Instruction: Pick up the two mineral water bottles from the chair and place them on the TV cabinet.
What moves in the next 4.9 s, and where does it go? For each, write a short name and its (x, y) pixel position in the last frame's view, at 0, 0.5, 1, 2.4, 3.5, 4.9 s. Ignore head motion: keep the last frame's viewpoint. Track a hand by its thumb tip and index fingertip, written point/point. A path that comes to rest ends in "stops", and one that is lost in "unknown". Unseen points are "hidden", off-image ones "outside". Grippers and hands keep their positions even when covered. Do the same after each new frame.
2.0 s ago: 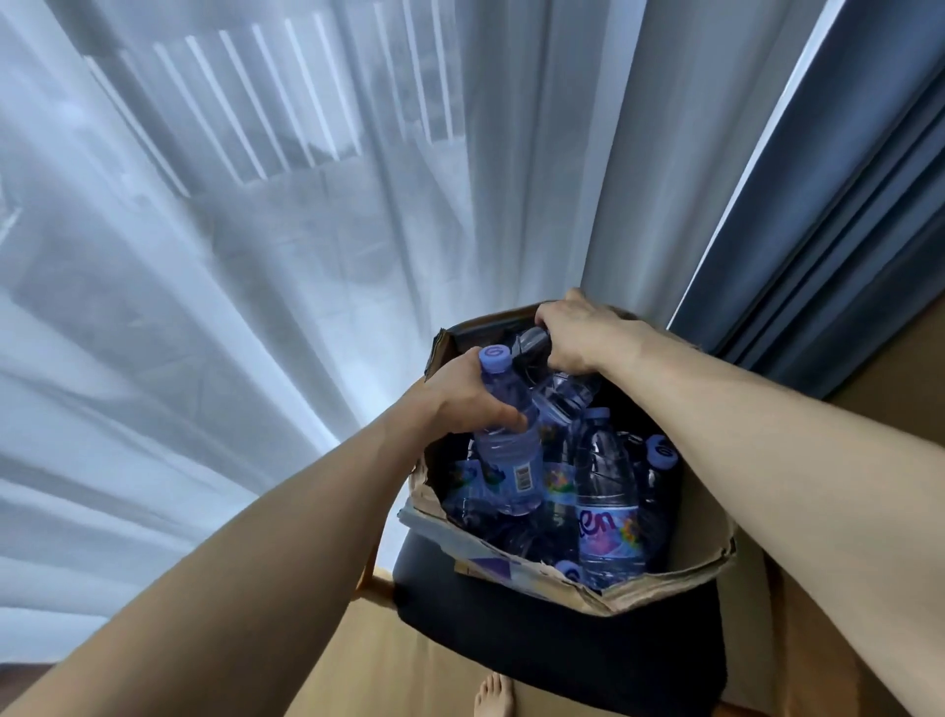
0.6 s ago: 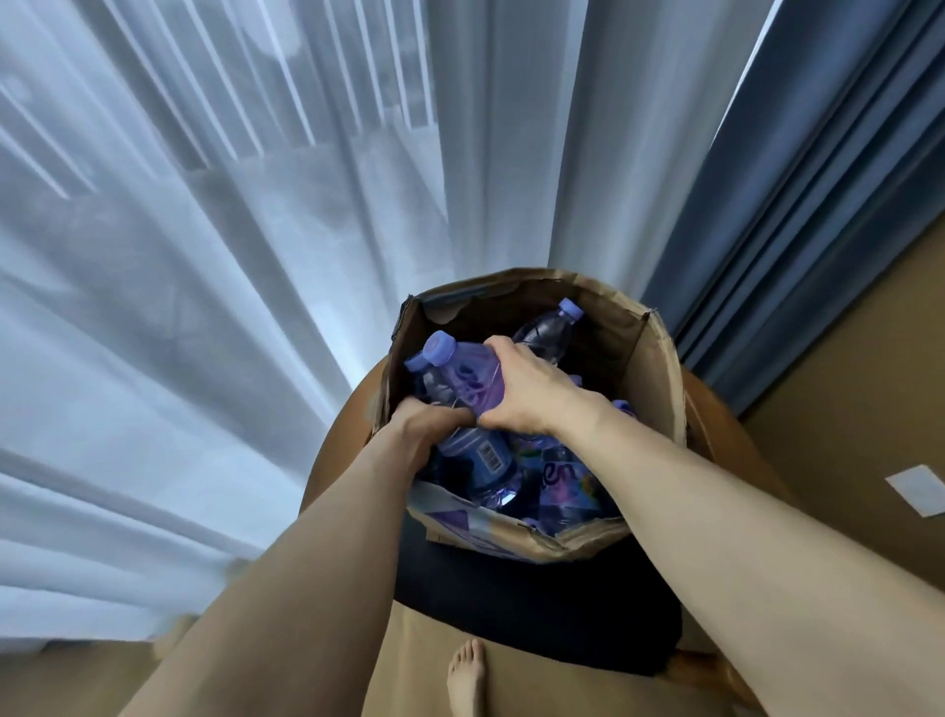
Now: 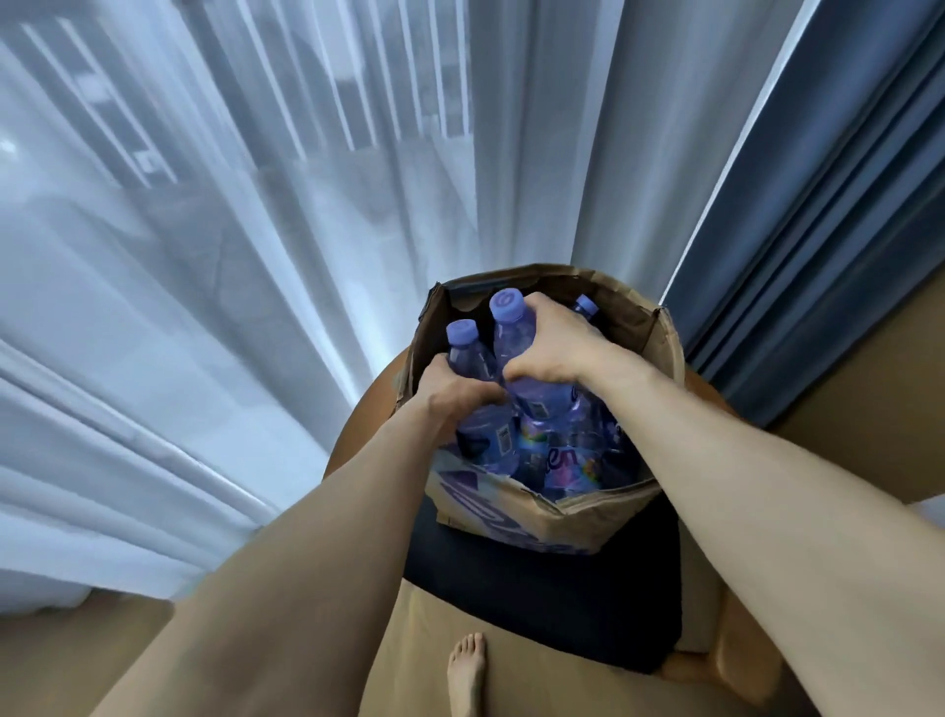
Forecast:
purple-capped water bottle: (481, 402) (321, 358) outside hidden hidden hidden
purple-capped water bottle: (532, 362) (452, 314) outside hidden hidden hidden
left hand: (519, 395)/(478, 372) (364, 349)/(298, 306) outside unknown
right hand: (503, 376)/(514, 316) (410, 328)/(430, 256) outside unknown

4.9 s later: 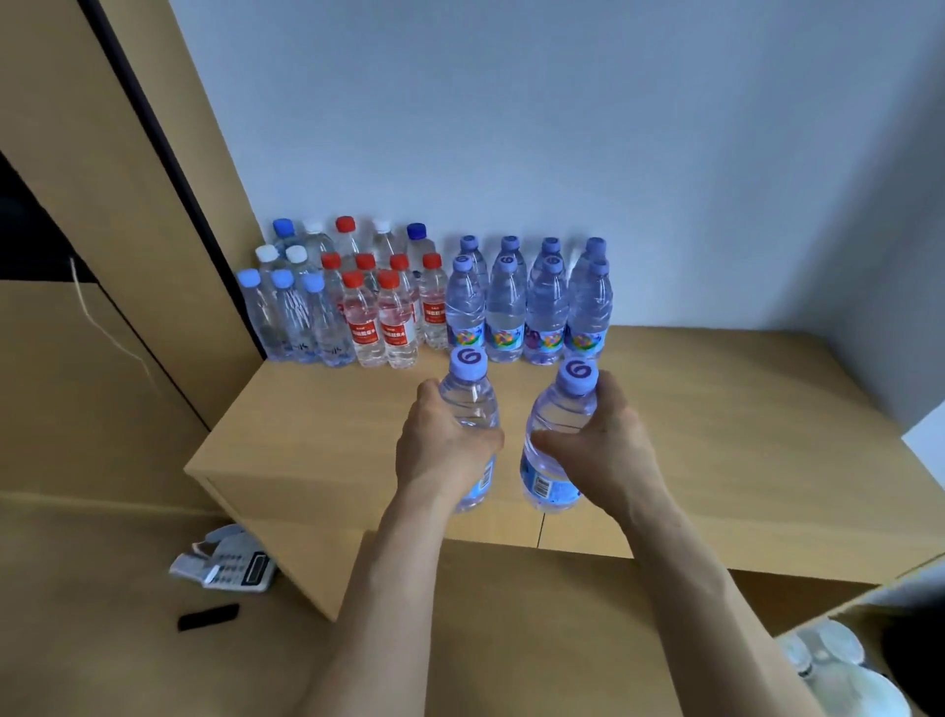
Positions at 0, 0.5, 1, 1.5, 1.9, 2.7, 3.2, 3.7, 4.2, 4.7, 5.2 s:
purple-capped water bottle: (470, 429) (470, 343) (463, 318) (461, 310) (468, 317) (469, 321) (467, 322) (467, 323) (465, 317) (462, 316) (442, 310)
purple-capped water bottle: (560, 436) (530, 350) (508, 332) (502, 326) (507, 327) (512, 328) (512, 332) (509, 328) (507, 328) (507, 328) (498, 328)
left hand: (496, 426)/(461, 399) (489, 355)/(459, 328) (483, 335)/(460, 311) (481, 329)/(455, 294) (484, 311)/(456, 289) (484, 300)/(458, 291) (483, 301)/(458, 293) (483, 304)/(459, 293) (482, 304)/(460, 292) (478, 319)/(467, 294) (467, 317)/(456, 285)
right hand: (542, 430)/(561, 381) (513, 346)/(527, 314) (494, 330)/(507, 302) (488, 329)/(500, 297) (502, 307)/(506, 292) (498, 304)/(518, 288) (499, 312)/(509, 289) (500, 305)/(513, 291) (502, 303)/(506, 285) (504, 306)/(507, 286) (497, 315)/(510, 288)

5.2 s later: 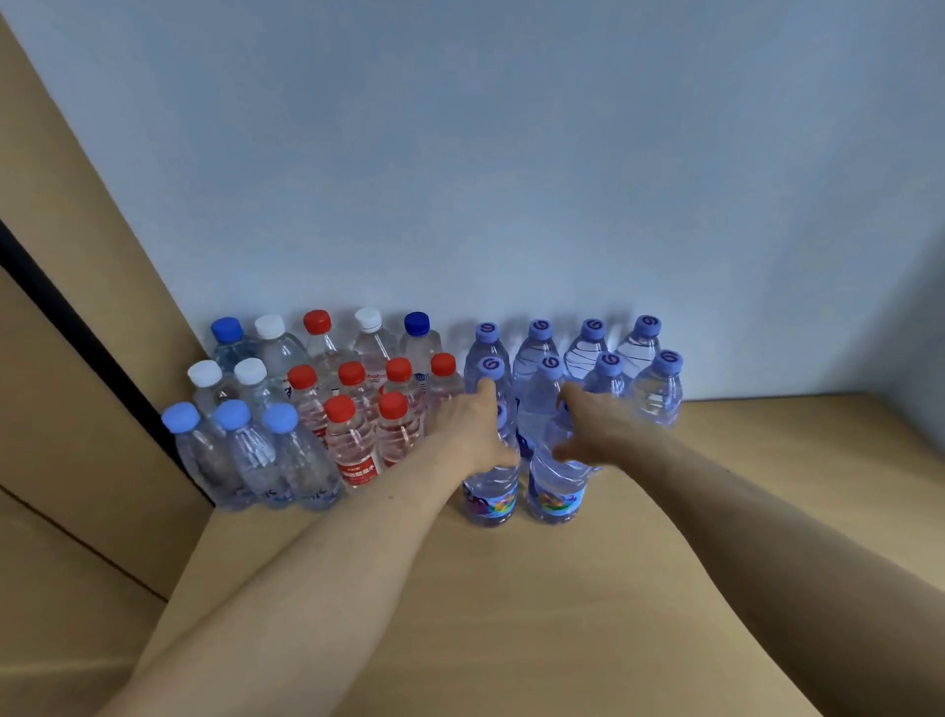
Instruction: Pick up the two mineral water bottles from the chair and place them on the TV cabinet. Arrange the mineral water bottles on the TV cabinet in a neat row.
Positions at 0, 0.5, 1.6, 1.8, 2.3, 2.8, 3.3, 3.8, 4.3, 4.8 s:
red-capped bottle with red label: (444, 387) (444, 387) (444, 387) (444, 387) (444, 387) (444, 387) (444, 387) (444, 387) (444, 387) (446, 412)
left hand: (512, 454)/(487, 406) (509, 456)/(492, 417) (494, 449)/(493, 394) (502, 431)/(510, 376) (550, 468)/(564, 411) (729, 642)/(751, 560) outside/(734, 687) (466, 550)/(491, 473) (300, 434)/(311, 395) (290, 428)/(296, 411)
right hand: (557, 451)/(563, 406) (556, 444)/(545, 406) (557, 419)/(544, 381) (552, 415)/(536, 380) (627, 481)/(613, 446) outside/(876, 655) outside (579, 553)/(565, 510) (437, 404)/(424, 384) (451, 357)/(440, 347)

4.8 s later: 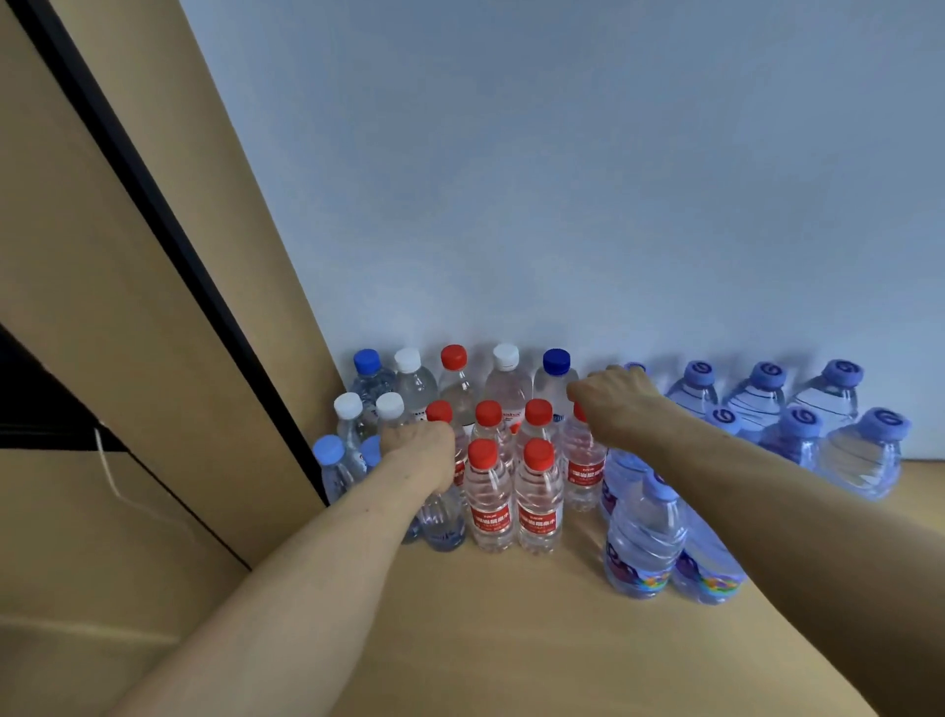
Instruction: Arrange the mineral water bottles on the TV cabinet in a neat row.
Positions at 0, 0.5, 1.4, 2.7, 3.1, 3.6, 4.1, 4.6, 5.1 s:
clear bottle with light blue cap: (439, 503) (426, 522) (397, 555) (397, 555) (397, 555) (397, 555) (353, 558) (316, 545) (324, 537)
clear bottle with light blue cap: (376, 455) (376, 455) (376, 455) (376, 455) (376, 455) (376, 455) (376, 455) (393, 492) (393, 491)
red-capped bottle with red label: (490, 498) (490, 498) (441, 496) stops
red-capped bottle with red label: (539, 498) (539, 498) (539, 498) (473, 498) (475, 499) (451, 505) stops
red-capped bottle with red label: (585, 458) (582, 461) (576, 482) (516, 500) (515, 502) (476, 492) stops
left hand: (428, 467)/(432, 448) (414, 500)/(422, 479) (433, 463)/(423, 446) (480, 456)/(468, 446) (490, 455)/(475, 443) (418, 426)/(403, 439) (369, 520)/(341, 510) (331, 522)/(317, 501) (336, 523)/(332, 486)
right hand: (599, 401)/(583, 388) (590, 407)/(579, 404) (580, 434)/(581, 438) (522, 441)/(516, 435) (521, 450)/(509, 435) (514, 436)/(478, 410) (395, 468)/(369, 456) (373, 440)/(360, 436) (370, 431)/(367, 425)

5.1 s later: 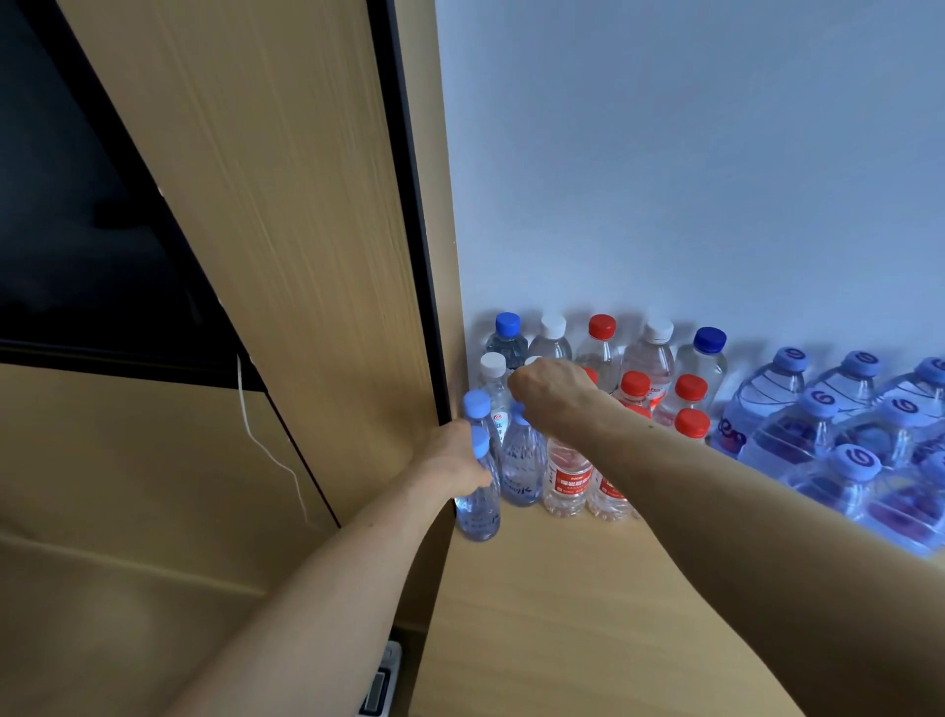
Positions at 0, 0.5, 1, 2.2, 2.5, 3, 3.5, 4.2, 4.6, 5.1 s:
clear bottle with light blue cap: (477, 491) (498, 491) (499, 491) (501, 491) (501, 491) (501, 491) (471, 490) stops
left hand: (487, 478)/(473, 443) (503, 475)/(490, 443) (505, 477)/(489, 440) (523, 398)/(511, 390) (499, 410)/(494, 412) (463, 478)/(479, 472) (449, 479)/(457, 459) (464, 503)/(461, 480) (452, 496)/(454, 485) (471, 493)/(467, 485)
right hand: (534, 391)/(525, 386) (529, 400)/(523, 390) (532, 396)/(522, 391) (660, 382)/(632, 381) (613, 392)/(586, 381) (509, 445)/(489, 435) (466, 426)/(465, 425) (478, 451)/(460, 443) (466, 438)/(456, 431) (541, 427)/(520, 406)

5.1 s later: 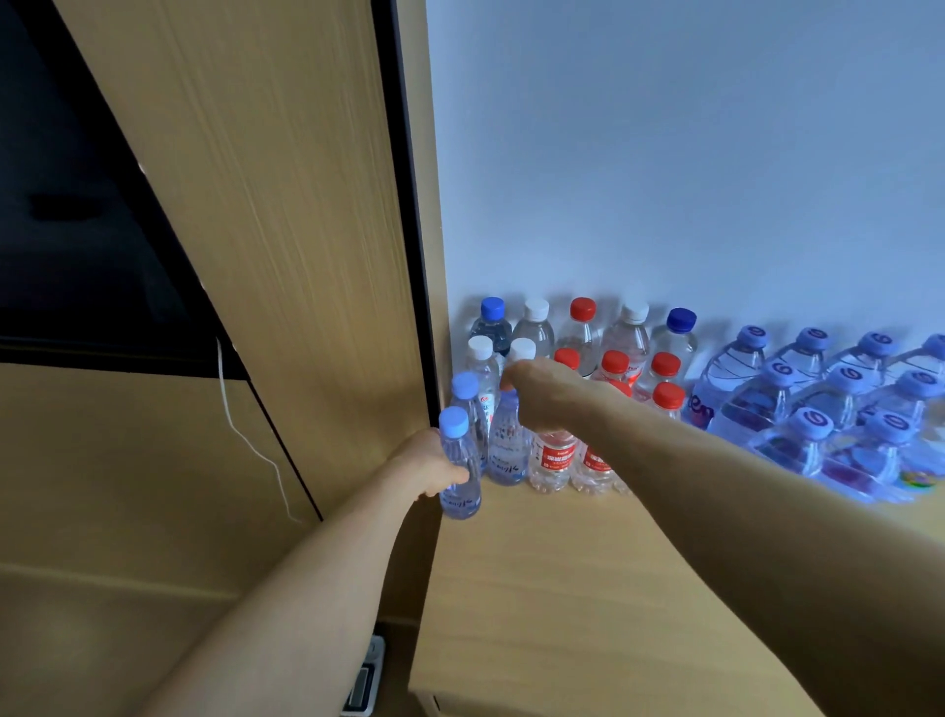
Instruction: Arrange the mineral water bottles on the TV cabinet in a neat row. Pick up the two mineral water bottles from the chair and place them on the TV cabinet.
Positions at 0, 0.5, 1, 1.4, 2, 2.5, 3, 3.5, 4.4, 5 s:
left hand: (463, 471)/(459, 463) (473, 471)/(462, 465) (466, 513)/(460, 503) (632, 527)/(612, 514) outside unknown
right hand: (531, 402)/(509, 384) (537, 432)/(514, 423) (561, 458)/(536, 440) (743, 526)/(709, 503) outside unknown

